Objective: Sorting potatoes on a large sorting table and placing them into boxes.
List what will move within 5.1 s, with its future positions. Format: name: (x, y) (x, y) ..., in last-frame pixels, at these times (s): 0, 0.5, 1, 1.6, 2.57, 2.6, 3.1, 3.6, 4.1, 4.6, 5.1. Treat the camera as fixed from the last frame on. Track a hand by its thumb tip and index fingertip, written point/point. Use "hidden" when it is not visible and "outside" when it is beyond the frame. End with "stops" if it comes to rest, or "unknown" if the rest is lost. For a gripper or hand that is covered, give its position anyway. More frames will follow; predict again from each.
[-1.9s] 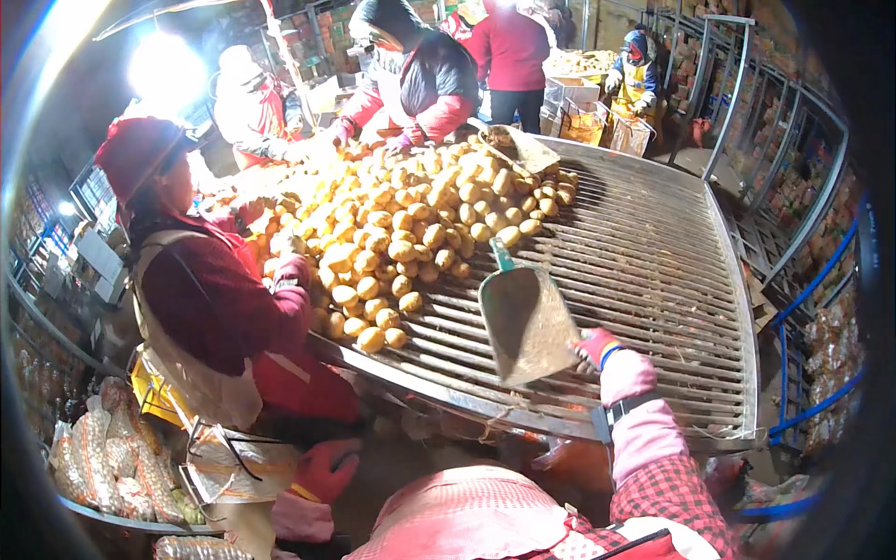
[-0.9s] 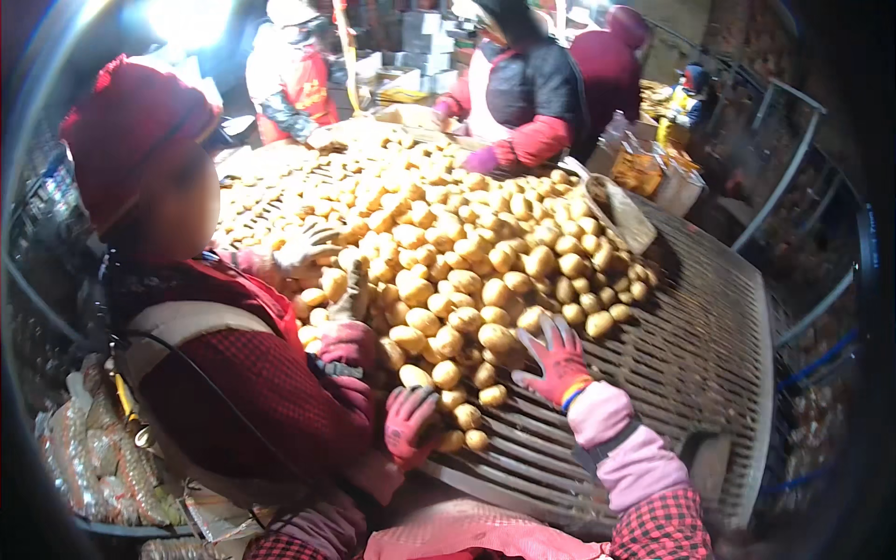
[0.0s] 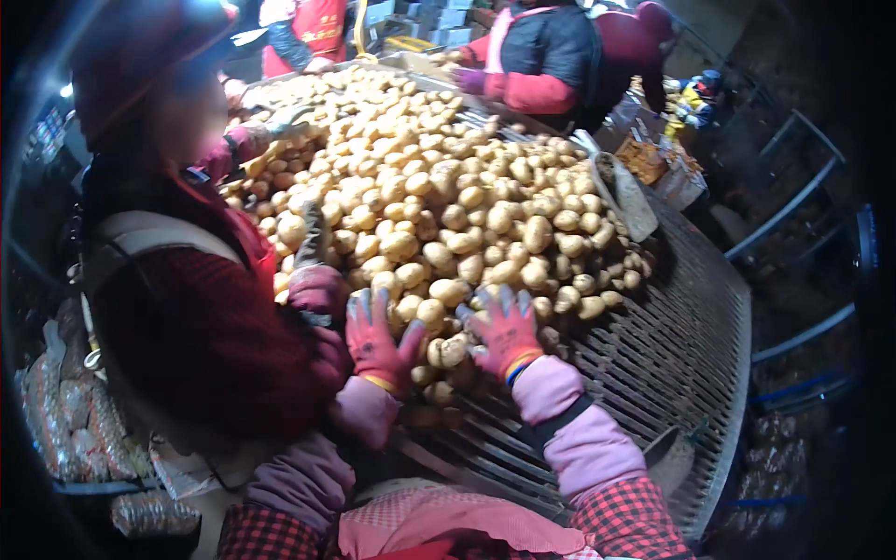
left hand: (421, 328)/(383, 290) (452, 324)/(457, 294) (389, 341)/(421, 301) (457, 312)/(462, 279) (472, 324)/(501, 325) (466, 311)/(507, 327) (433, 333)/(492, 358) (357, 328)/(396, 309) (258, 370)/(271, 338) (287, 456)/(298, 428) (260, 528)/(264, 515)
right hand: (469, 350)/(465, 310) (527, 374)/(534, 330) (561, 393)/(559, 364) (536, 452)/(540, 425) (536, 288)/(544, 264) (521, 304)/(530, 279) (466, 391)/(486, 349) (459, 405)/(466, 365) (442, 441)/(435, 405) (509, 381)/(535, 343) (424, 509)/(413, 494)

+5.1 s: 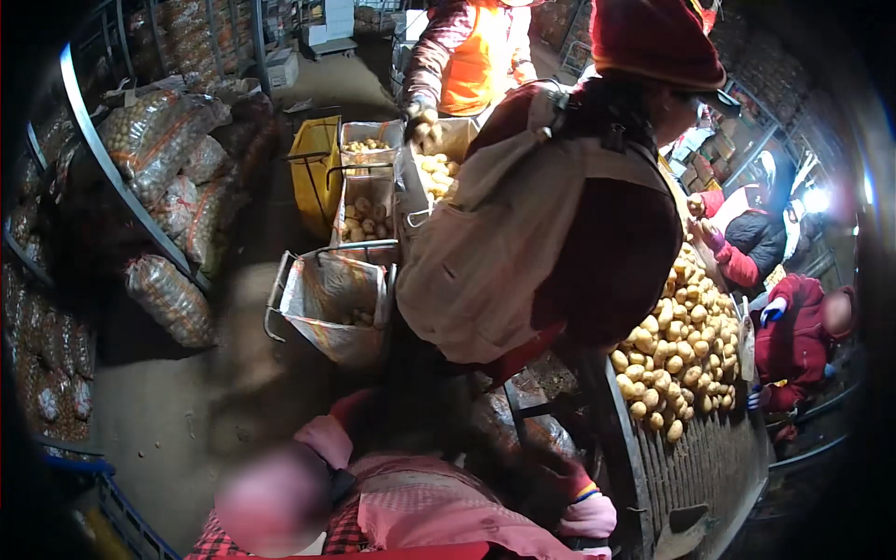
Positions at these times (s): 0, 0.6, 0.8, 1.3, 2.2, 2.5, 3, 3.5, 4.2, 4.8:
metal stand with white sack: (336, 301) (336, 301) (336, 301) (336, 301) (341, 301) (334, 309) (317, 302) (318, 313) (319, 305) (329, 285)
left hand: (374, 401)/(383, 393) (308, 363)/(324, 360) (316, 335)/(334, 340) (277, 303)/(292, 310) (284, 309)/(284, 309) (281, 319)/(278, 315) (272, 291)/(270, 276) (312, 296)/(314, 293) (273, 277)/(278, 278) (316, 262)/(323, 252)
right hand: (545, 470)/(541, 455) (467, 431)/(475, 404) (428, 290)/(438, 280) (521, 357)/(524, 351) (431, 408)/(435, 403) (407, 349)/(416, 346) (380, 330)/(397, 329) (360, 334)/(382, 327) (371, 322)/(380, 316) (498, 323)/(520, 326)

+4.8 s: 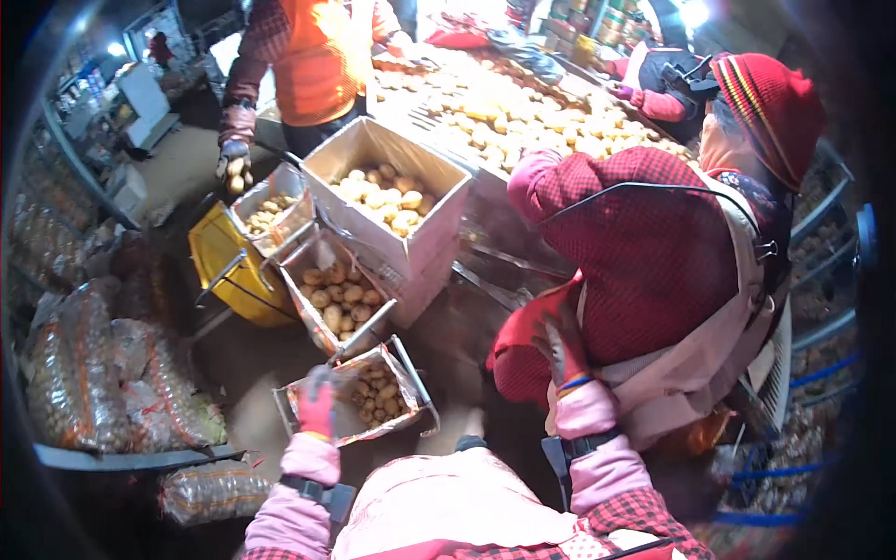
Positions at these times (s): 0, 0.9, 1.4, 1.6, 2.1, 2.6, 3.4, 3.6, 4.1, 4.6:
handful of potatoes: hidden hidden hidden hidden hidden hidden (554, 158) (512, 122) (502, 147) (525, 159)
left hand: (328, 385)/(324, 368) (439, 401)/(440, 398) (439, 410)/(446, 406) (443, 402)/(440, 397) (503, 345)/(499, 343) (579, 229)/(580, 230) (526, 147)/(538, 161) (507, 115)/(522, 123) (497, 136)/(514, 157) (527, 153)/(531, 162)
right hand: (550, 316)/(561, 300) (569, 388)/(557, 381) (580, 432)/(575, 425) (564, 424)/(566, 400) (591, 394)/(584, 361) (650, 248)/(624, 218) (558, 157)/(563, 159) (563, 196)/(561, 174) (522, 200)/(513, 186) (685, 277)/(711, 277)

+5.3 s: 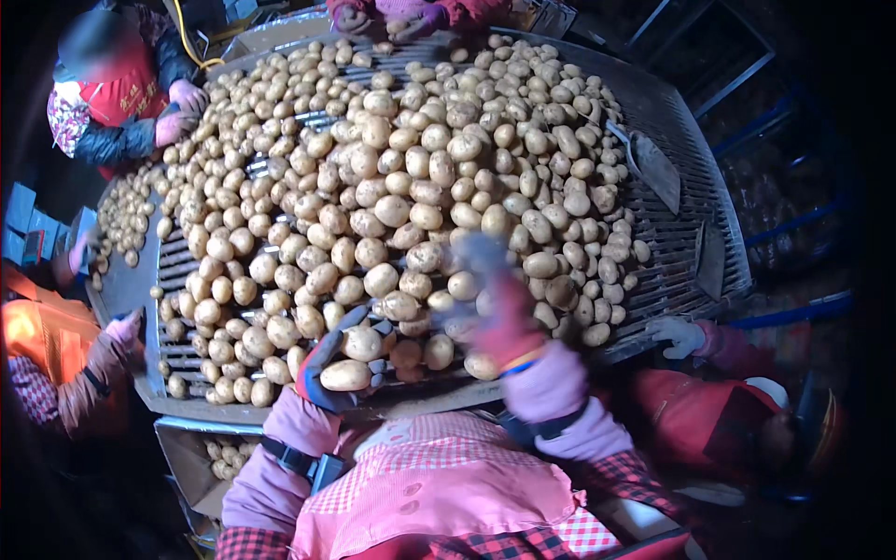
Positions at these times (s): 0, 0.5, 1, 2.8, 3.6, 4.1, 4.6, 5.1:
handful of potatoes: (353, 360) (387, 372) (346, 362) hidden hidden hidden hidden hidden
oval yellow potato: hidden hidden hidden hidden hidden (175, 242) (216, 422) hidden
left hand: (339, 331)/(363, 310) (360, 335)/(405, 327) (296, 336)/(347, 319) (244, 362)/(259, 342) (254, 494)/(256, 480) (262, 497)/(255, 478) (199, 431)/(209, 404) (245, 475)/(235, 462)
right hand: (444, 315)/(468, 249) (435, 285)/(451, 245) (359, 232)/(369, 186) (253, 277)/(245, 247) (203, 233)/(192, 198) (176, 252)/(173, 222) (220, 338)/(197, 325) (184, 309)/(170, 283)

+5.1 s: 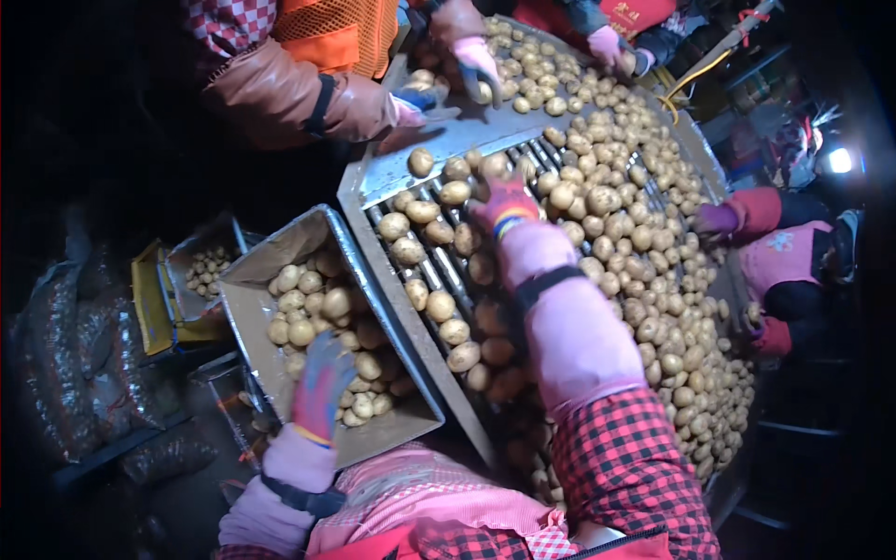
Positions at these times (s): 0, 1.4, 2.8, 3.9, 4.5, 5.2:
left hand: (337, 371)/(335, 341) (388, 348)/(423, 344) (208, 418)/(212, 397) (254, 427)/(252, 416) (265, 417)/(279, 417) (291, 440)/(300, 441)
right hand: (475, 204)/(489, 170) (465, 353)/(472, 307) (597, 362)/(614, 330) (501, 311)/(505, 275) (508, 316)/(516, 280) (527, 335)/(531, 303)

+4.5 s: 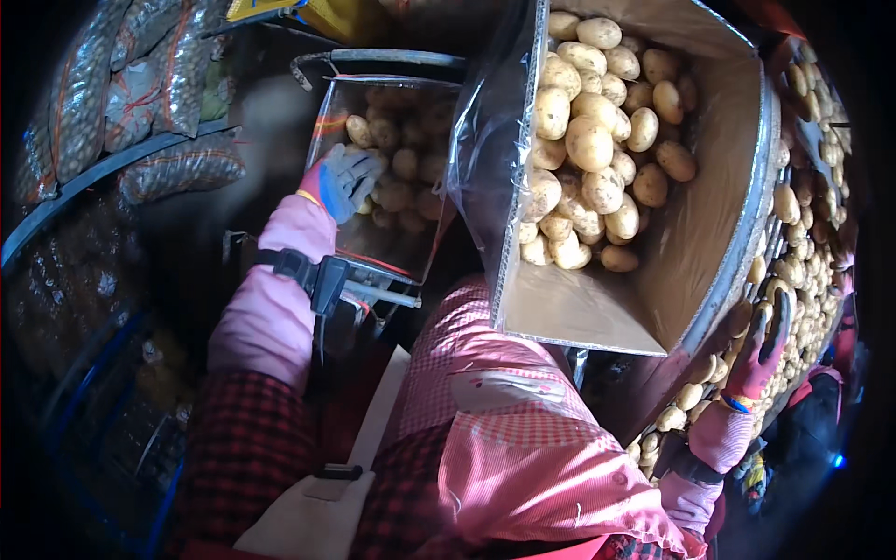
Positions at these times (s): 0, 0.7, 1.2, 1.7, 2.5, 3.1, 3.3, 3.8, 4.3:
smooth yellow potato: hidden hidden hidden hidden (739, 454) (739, 454) (739, 454) (739, 454) (732, 398)
left hand: (370, 164)/(386, 172) (371, 203)/(381, 210) (388, 175)/(397, 180) (394, 170)/(388, 170) (623, 304)/(628, 262) (630, 360)/(654, 320) (669, 409)/(701, 393) (699, 325)/(735, 296) (650, 329)/(684, 306)
right hand: (764, 315)/(782, 292) (759, 343)/(775, 321) (750, 362)/(766, 339) (686, 345)/(729, 325) (697, 421)/(723, 417) (774, 330)/(798, 325) (712, 438)/(725, 454) (721, 378)/(750, 375) (687, 363)/(707, 337)

